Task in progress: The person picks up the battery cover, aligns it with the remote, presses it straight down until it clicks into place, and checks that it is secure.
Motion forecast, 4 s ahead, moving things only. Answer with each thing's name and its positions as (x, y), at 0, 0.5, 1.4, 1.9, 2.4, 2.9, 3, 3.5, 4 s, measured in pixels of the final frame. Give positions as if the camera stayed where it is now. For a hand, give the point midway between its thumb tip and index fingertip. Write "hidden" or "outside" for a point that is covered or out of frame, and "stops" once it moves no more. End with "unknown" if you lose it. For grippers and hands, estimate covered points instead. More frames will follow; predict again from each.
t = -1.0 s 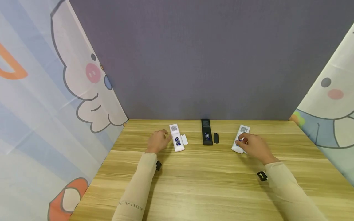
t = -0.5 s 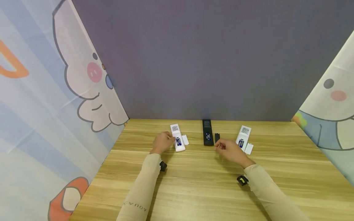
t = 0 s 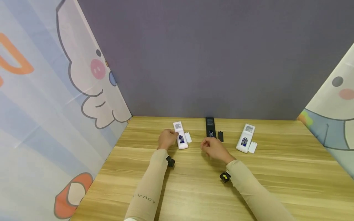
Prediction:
right hand: (201, 150) (190, 145) (191, 140) stops

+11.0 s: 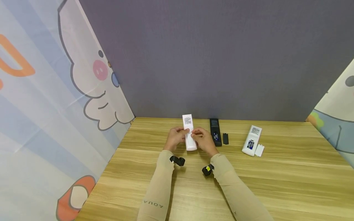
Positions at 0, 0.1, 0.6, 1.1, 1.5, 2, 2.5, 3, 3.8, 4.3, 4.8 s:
left hand: (187, 131) (188, 131) (188, 132) (189, 132) (189, 132) (189, 133) (189, 134) (189, 133) (186, 135) stops

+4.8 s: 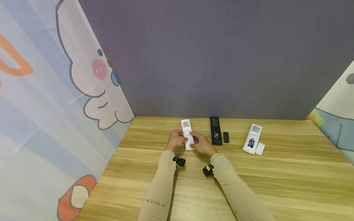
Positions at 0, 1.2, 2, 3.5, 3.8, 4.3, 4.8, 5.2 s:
left hand: (186, 137) (185, 136) (185, 137) (196, 130) (205, 129) (211, 130) (215, 134) (216, 131)
right hand: (190, 141) (190, 141) (190, 140) (213, 135) (223, 131) (229, 132) (229, 135) (229, 138)

